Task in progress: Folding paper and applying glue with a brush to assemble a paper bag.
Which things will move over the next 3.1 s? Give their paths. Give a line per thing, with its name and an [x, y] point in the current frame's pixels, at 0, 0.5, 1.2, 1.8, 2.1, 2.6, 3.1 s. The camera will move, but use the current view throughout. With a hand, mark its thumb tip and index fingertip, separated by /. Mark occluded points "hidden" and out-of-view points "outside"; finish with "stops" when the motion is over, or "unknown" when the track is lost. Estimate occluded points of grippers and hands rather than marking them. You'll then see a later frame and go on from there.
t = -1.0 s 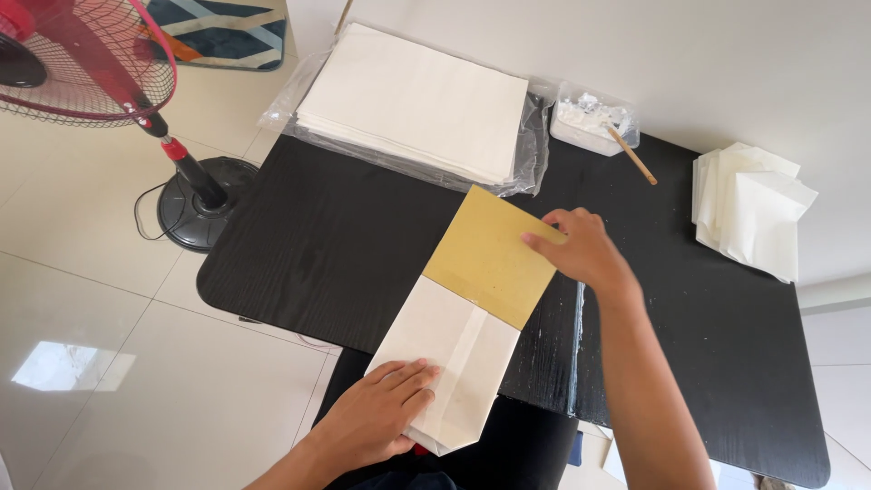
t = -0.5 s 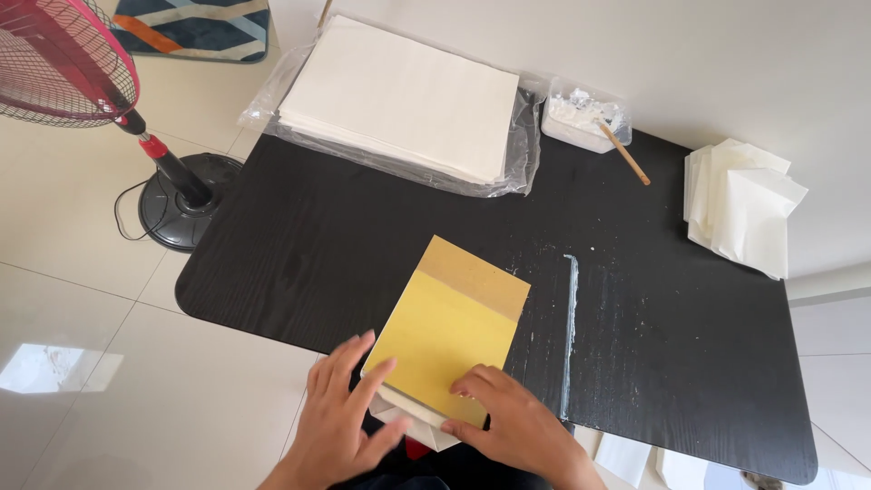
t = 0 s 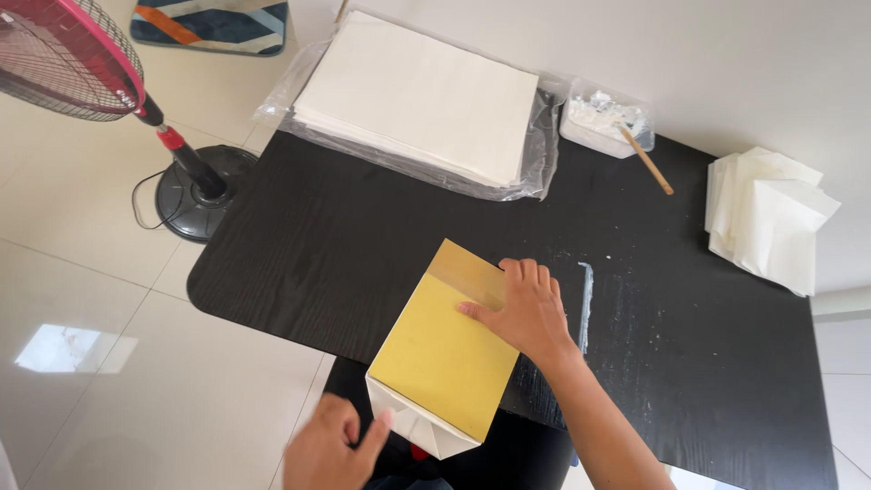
white paper bag: [419, 425] [381, 363] [434, 343] [363, 319] [452, 322] [725, 293] [772, 234]
yellow cardboard template: [446, 343] [479, 343] [613, 383] [487, 313] [490, 285] stops
left hand: [386, 412]/[349, 440] [383, 377]/[377, 394] [350, 337]/[350, 349] [276, 315]/[279, 317] [384, 305]/[377, 313] [561, 333]/[540, 264] [441, 331]/[437, 289]
right hand: [460, 306]/[501, 267] [568, 317]/[593, 350] [718, 393]/[706, 418] [511, 233]/[514, 224] [582, 272]/[552, 247] [792, 320]/[791, 313] [799, 255]/[820, 264]

